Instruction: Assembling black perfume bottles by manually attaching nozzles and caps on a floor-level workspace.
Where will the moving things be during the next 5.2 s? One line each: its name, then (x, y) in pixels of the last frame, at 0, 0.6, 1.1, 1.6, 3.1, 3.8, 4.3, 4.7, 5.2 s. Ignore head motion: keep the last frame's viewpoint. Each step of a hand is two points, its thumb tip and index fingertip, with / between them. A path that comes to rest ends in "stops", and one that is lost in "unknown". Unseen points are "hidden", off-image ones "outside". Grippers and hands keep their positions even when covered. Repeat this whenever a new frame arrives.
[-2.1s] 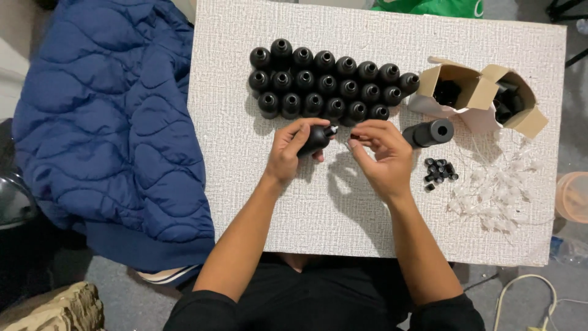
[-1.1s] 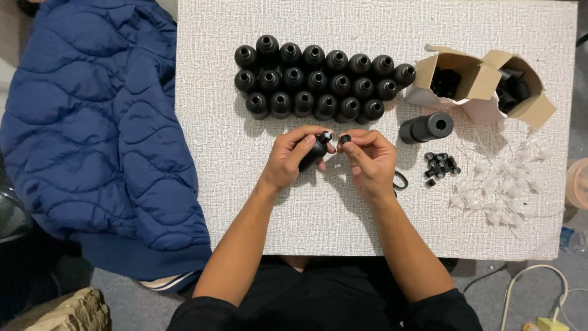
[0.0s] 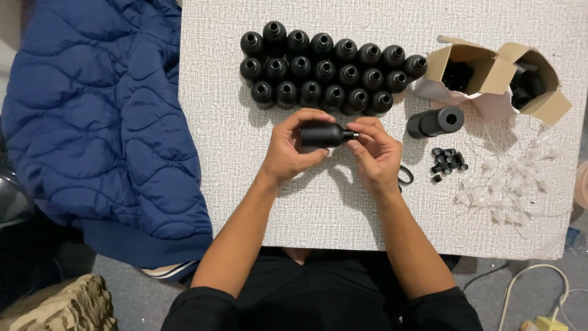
small black spray nozzle: (356, 135) (357, 134) (355, 134) (355, 128) (350, 128) (354, 128) (351, 123) (339, 121) (339, 124)
left hand: (337, 153)/(331, 121) (332, 136)/(330, 119) (340, 150)/(331, 119) (336, 146)/(329, 117) (335, 148)/(324, 119) (336, 149)/(328, 122) (340, 148)/(331, 122) (343, 148)/(333, 109) (347, 151)/(341, 112)
right hand: (348, 139)/(348, 123) (348, 140)/(352, 123) (343, 140)/(349, 121) (347, 133)/(351, 121) (351, 133)/(358, 122) (354, 133)/(360, 128) (336, 143)/(355, 120) (311, 168)/(342, 114) (316, 162)/(341, 117)

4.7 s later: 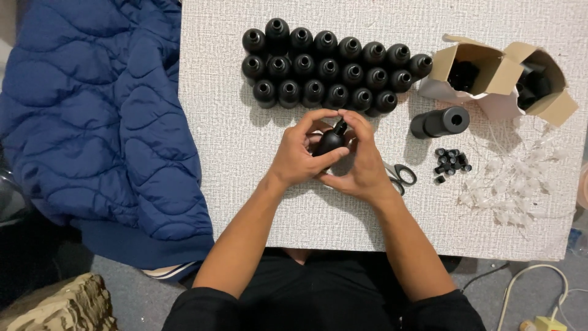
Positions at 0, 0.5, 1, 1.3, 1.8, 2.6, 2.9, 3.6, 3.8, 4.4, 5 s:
black perfume bottle: (330, 143) (332, 145) (331, 147) (331, 148) (330, 148) (331, 147) (332, 151) (343, 144) (347, 153) (370, 156) (373, 157)
small black spray nozzle: (342, 122) (342, 126) (341, 129) (341, 130) (341, 130) (342, 127) (344, 123) (366, 130) (372, 131) (389, 136) (390, 141)
left hand: (346, 150)/(336, 110) (350, 153)/(345, 113) (350, 153)/(346, 113) (351, 153)/(347, 115) (349, 155)/(345, 118) (351, 155)/(347, 115) (336, 144)/(342, 115) (345, 145)/(345, 130) (329, 136)/(336, 135) stops
right hand: (312, 170)/(345, 115) (318, 163)/(344, 118) (318, 166)/(342, 123) (318, 166)/(342, 123) (318, 167)/(341, 124) (319, 166)/(341, 122) (317, 165)/(347, 112) (322, 166)/(339, 125) (340, 155)/(341, 137) (403, 124)/(362, 151) (401, 127)/(366, 153)

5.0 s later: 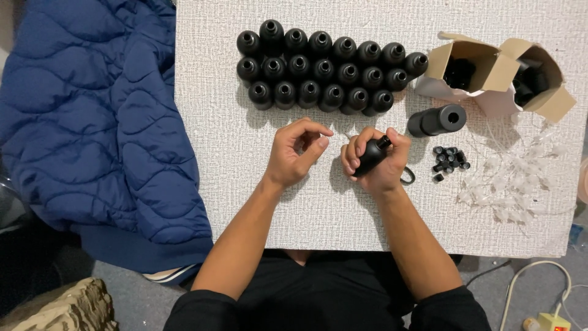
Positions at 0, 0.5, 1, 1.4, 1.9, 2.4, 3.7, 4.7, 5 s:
black perfume bottle: (370, 156) (370, 156) (369, 153) (330, 151) (236, 148) (177, 124) (181, 123) (211, 125) (232, 142)
small black spray nozzle: (387, 140) (387, 138) (388, 132) (335, 142) (233, 146) (172, 123) (166, 119) (203, 106) (237, 120)
black cylindrical cap: hidden hidden hidden hidden hidden hidden hidden (372, 98) (239, 113)
left hand: (328, 139)/(331, 136) (329, 139)/(332, 136) (331, 140)/(332, 136) (306, 124)/(311, 126) (183, 127)/(187, 126) (151, 133)/(149, 119) (191, 113)/(141, 113) (228, 119)/(207, 97) (256, 134)/(239, 110)
right hand: (397, 125)/(363, 152) (397, 125)/(363, 150) (398, 122)/(361, 147) (312, 170)/(318, 141) (225, 168)/(220, 137) (180, 138)/(160, 110) (441, 130)/(438, 120) (382, 105)/(387, 81) (239, 123)/(241, 98)

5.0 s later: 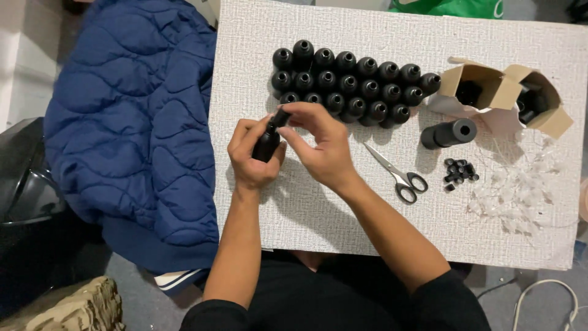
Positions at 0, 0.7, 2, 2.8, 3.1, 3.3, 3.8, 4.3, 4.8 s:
black perfume bottle: (266, 146) (273, 150) (286, 159) (208, 124) (208, 125) (209, 126) stops
black cylindrical cap: (281, 118) (281, 122) (292, 133) (200, 114) (202, 118) (198, 122) stops
black perfume bottle: (397, 115) (397, 115) (397, 115) (397, 115) (397, 115) (397, 115) (397, 115) (399, 118) (407, 124)
left hand: (287, 140)/(275, 117) (265, 149)/(278, 108) (280, 149)/(296, 120) (213, 112)/(188, 103) (212, 115)/(193, 110) (210, 117)/(191, 110) (285, 147)/(285, 141) (313, 144)/(317, 144) (312, 141)/(315, 141)
right hand: (278, 128)/(283, 105) (265, 176)/(285, 109) (270, 175)/(293, 124) (276, 156)/(278, 129) (281, 155)/(278, 138) (303, 138)/(302, 131) (403, 118)/(409, 108) (407, 119)/(408, 107) (409, 119)/(412, 110)

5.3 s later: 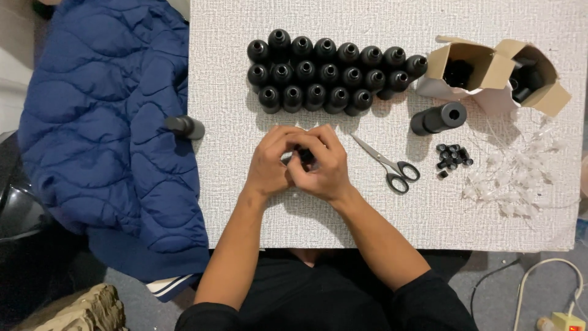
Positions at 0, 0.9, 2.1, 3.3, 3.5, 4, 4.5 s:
black perfume bottle: (304, 156) (285, 139) stops
clear spray pump with dip tube: hidden hidden (365, 156) (332, 149) (332, 154) (321, 184) (318, 199)
black-handled scissors: (390, 165) (390, 165) (390, 165) (385, 171) (378, 171) (347, 171) (340, 170)
left hand: (300, 153)/(310, 143) (287, 149)/(279, 119) (345, 172)/(348, 153) (328, 152)/(338, 139) (324, 146)/(339, 135) (330, 148)/(337, 151) (325, 145)/(334, 147)
right hand: (297, 151)/(290, 139) (490, 136)/(493, 133) (376, 143)/(397, 130) (395, 189)/(399, 180) (376, 188)/(381, 175) (338, 186)/(347, 182) (333, 186)/(340, 183)

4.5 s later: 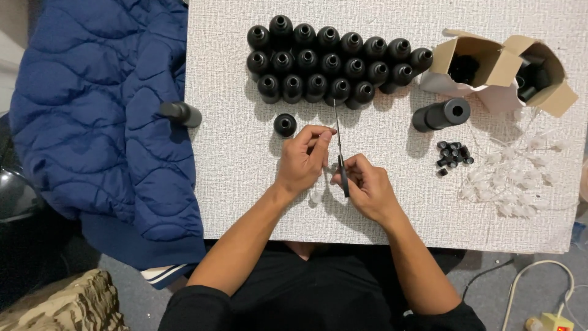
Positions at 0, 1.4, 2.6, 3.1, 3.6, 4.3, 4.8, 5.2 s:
black perfume bottle: (285, 125) (285, 125) (285, 125) (285, 125) (287, 126) (303, 128) (314, 139) (314, 140)
clear spray pump with dip tube: (317, 188) (312, 190) (315, 190) (339, 172) (396, 110) (383, 120) (379, 126) (368, 131)
black-handled scissors: (341, 159) (341, 158) (382, 141) (380, 136) stops
left hand: (326, 133)/(335, 135) (332, 135)/(336, 141) (331, 141)/(337, 144) (309, 139)/(311, 139) (305, 130)/(285, 107) (319, 136)/(308, 116) (329, 149)/(323, 125) (329, 148)/(325, 125)
right hand: (334, 175)/(341, 173) (333, 176)/(340, 174) (393, 153)/(400, 155) (342, 176)/(345, 166) (410, 108)/(401, 107) (391, 117)/(384, 117) (380, 125)/(386, 123) (367, 131)/(373, 129)

